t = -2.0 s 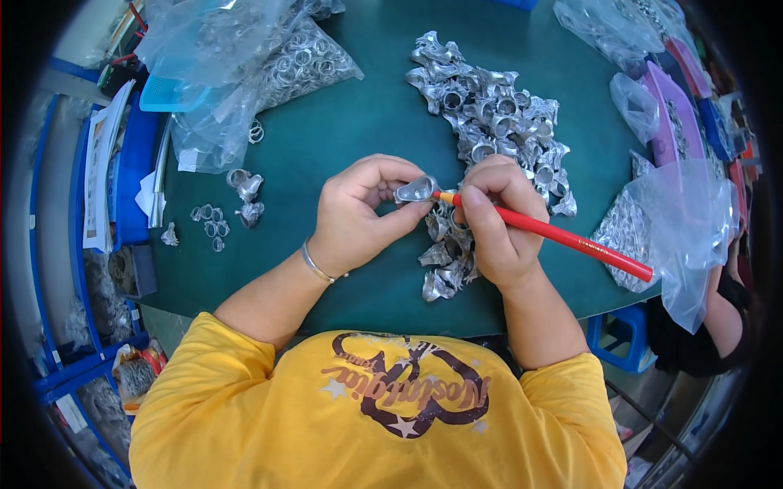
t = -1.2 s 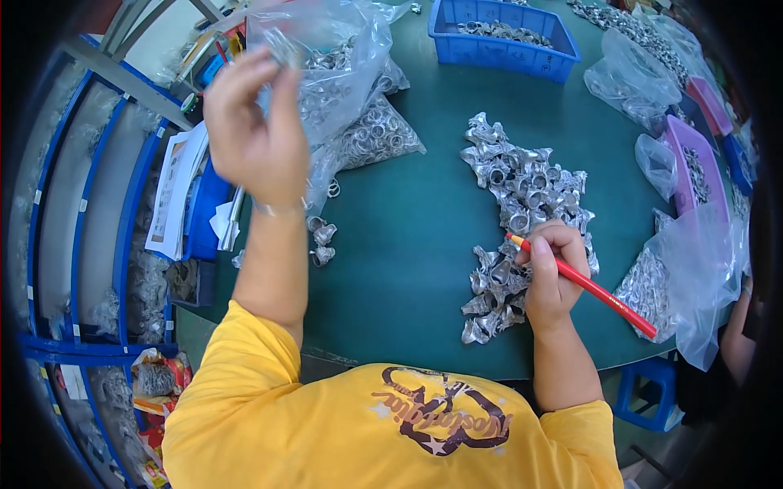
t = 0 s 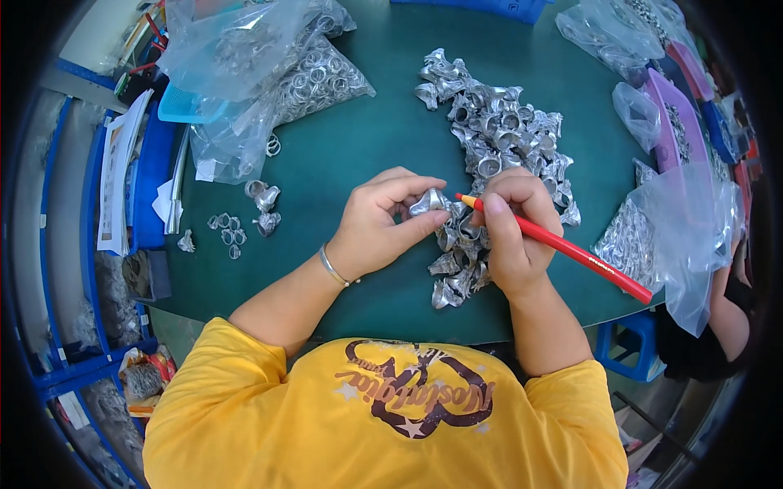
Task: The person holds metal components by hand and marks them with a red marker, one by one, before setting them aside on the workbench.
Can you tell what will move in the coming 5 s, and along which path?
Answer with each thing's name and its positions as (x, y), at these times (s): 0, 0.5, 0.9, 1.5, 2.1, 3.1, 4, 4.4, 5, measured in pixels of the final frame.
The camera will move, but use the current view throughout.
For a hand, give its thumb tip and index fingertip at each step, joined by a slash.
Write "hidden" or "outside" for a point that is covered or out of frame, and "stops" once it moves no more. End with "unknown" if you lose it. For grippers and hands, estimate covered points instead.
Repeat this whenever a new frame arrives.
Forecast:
red marker pencil: (557, 242) (540, 250) (549, 248) (501, 242) (528, 237) (498, 247) (546, 240) (550, 241) (540, 248)
left hand: (433, 217)/(440, 189) (431, 219)/(439, 192) (433, 217)/(435, 169) (440, 229)/(428, 180) (354, 18)/(355, 15) (434, 224)/(432, 180) (433, 215)/(431, 192) (435, 223)/(428, 190) (437, 220)/(431, 190)
right hand: (484, 199)/(488, 203) (461, 215)/(466, 215) (475, 198)/(478, 198) (454, 201)/(461, 184) (492, 173)/(505, 163) (445, 195)/(456, 182) (464, 198)/(486, 210) (471, 198)/(489, 210) (461, 203)/(481, 213)

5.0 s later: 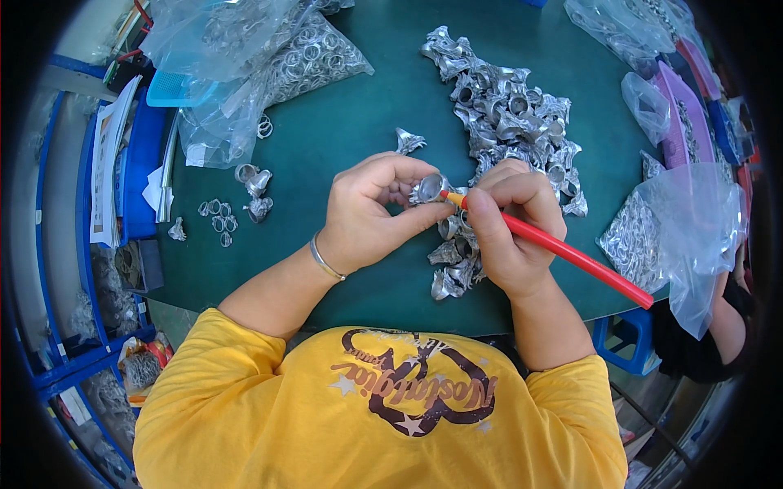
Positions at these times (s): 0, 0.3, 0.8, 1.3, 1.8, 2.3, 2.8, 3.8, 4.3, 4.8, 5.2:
red marker pencil: (551, 243) (566, 234) (569, 220) (569, 221) (563, 235) (562, 238) (560, 237) (600, 235) (591, 231) (580, 229) (561, 232)
silver metal component: (409, 142) (409, 142) (409, 142) (411, 137) (432, 182) (427, 190) (429, 196) outside hidden hidden hidden
silver metal component: (428, 189) (436, 177) (367, 86) hidden hidden hidden hidden hidden hidden hidden hidden
silver metal component: hidden hidden hidden hidden hidden hidden hidden hidden (436, 65) (438, 156) (433, 184)
left hand: (440, 208)/(435, 176) (424, 169)/(424, 165) (338, 104)/(298, 72) (421, 140)/(393, 138) (436, 192)/(424, 165) (432, 202)/(432, 165) (435, 208)/(435, 178) outside (436, 67)/(419, 68) (440, 176)/(426, 115) (438, 205)/(439, 165)
right hand: (467, 192)/(489, 203) (488, 173)/(505, 183) (498, 157)/(510, 170) (500, 156)/(511, 170) (489, 173)/(505, 183) (483, 187)/(500, 198) (472, 189)/(489, 200) (543, 159)/(554, 168) (530, 156)/(540, 167) (513, 159)/(525, 170) (484, 181)/(499, 190)

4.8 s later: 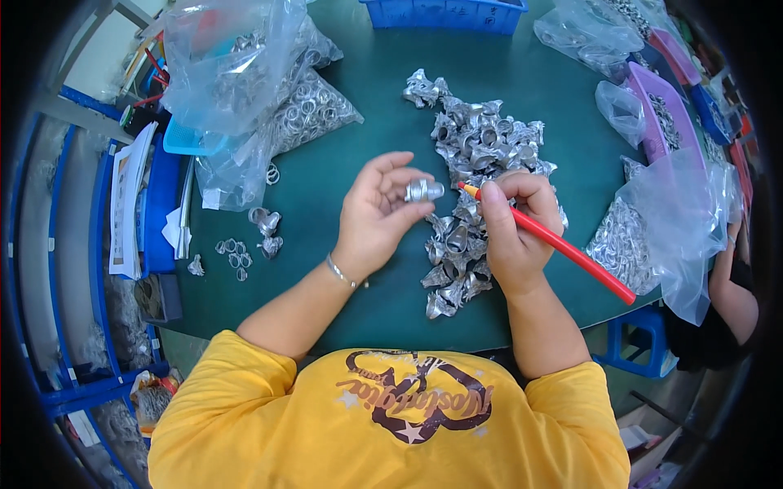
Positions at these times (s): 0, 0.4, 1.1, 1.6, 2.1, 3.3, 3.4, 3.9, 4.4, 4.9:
red marker pencil: (552, 238) (533, 244) (524, 253) (533, 250) (545, 240) (545, 175) (531, 176) (566, 167) (501, 292) (544, 147)
silver metal component: (423, 191) (419, 215) (425, 219) (421, 218) (428, 219) hidden hidden hidden hidden hidden
pile of silver metal components: (477, 181) (477, 181) (477, 181) (477, 181) (477, 181) (477, 193) (472, 199) (446, 218) (449, 205) (442, 193)
silver metal component: hidden hidden hidden hidden hidden hidden hidden hidden (534, 140) (538, 124)
left hand: (426, 208)/(409, 155) (426, 234)/(422, 198) (422, 231)/(415, 215) (430, 234)/(419, 207) (426, 226)/(420, 198) (446, 129)/(444, 125) (429, 160)/(429, 156) (395, 270)/(368, 208) (454, 326)/(449, 248) (452, 314)/(442, 246)
right hand: (483, 185)/(495, 193) (460, 208)/(474, 214) (450, 217)/(464, 223) (460, 214)/(474, 220) (473, 197)/(484, 206) (537, 130)/(540, 121) (514, 131)/(521, 119) (533, 123)/(527, 113) (460, 301)/(502, 232) (537, 124)/(545, 109)

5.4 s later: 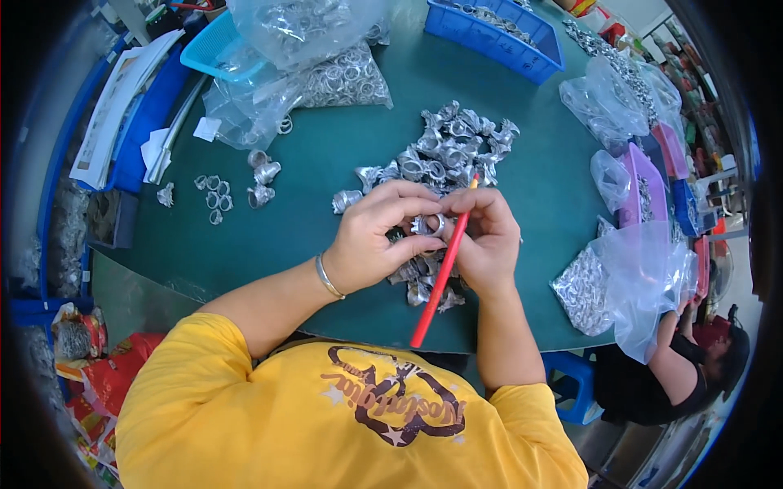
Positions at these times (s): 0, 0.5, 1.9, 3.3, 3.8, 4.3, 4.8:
red marker pencil: (447, 263) (522, 263) (522, 255) (547, 243) (546, 241) (476, 259) (474, 263)
silver metal component: (432, 226) (424, 217) (424, 223) (413, 208) (423, 211) (427, 206) (427, 218)
left hand: (434, 241)/(437, 206) (416, 229)/(424, 205) (420, 227)/(430, 208) (391, 179)/(400, 179) (401, 184)/(406, 180) (417, 220)/(415, 185) (426, 236)/(419, 200)
right hand: (438, 219)/(453, 198) (463, 222)/(475, 227) (453, 215)/(466, 224) (497, 197)/(500, 209) (494, 196)/(496, 207) (438, 221)/(467, 212) (444, 222)/(465, 216)

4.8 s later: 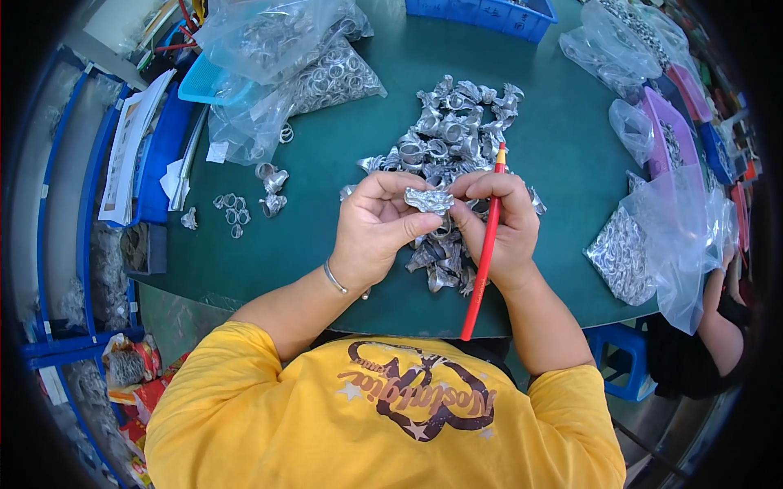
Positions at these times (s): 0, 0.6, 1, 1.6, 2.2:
red marker pencil: (488, 242) (491, 248) (491, 244) (514, 262) (532, 249)
silver metal component: (429, 200) (251, 177) (263, 172) stops
silver metal component: (349, 192) (349, 192) (349, 192) (423, 201) (423, 217)
left hand: (433, 220)/(420, 184) (264, 180)/(245, 175) (261, 172)/(251, 164) (417, 223)/(413, 189) (431, 230)/(424, 206)
right hand: (451, 202)/(470, 192) (455, 199)/(466, 197) (453, 196)/(465, 192) (463, 199)/(465, 158) (458, 210)/(470, 220)

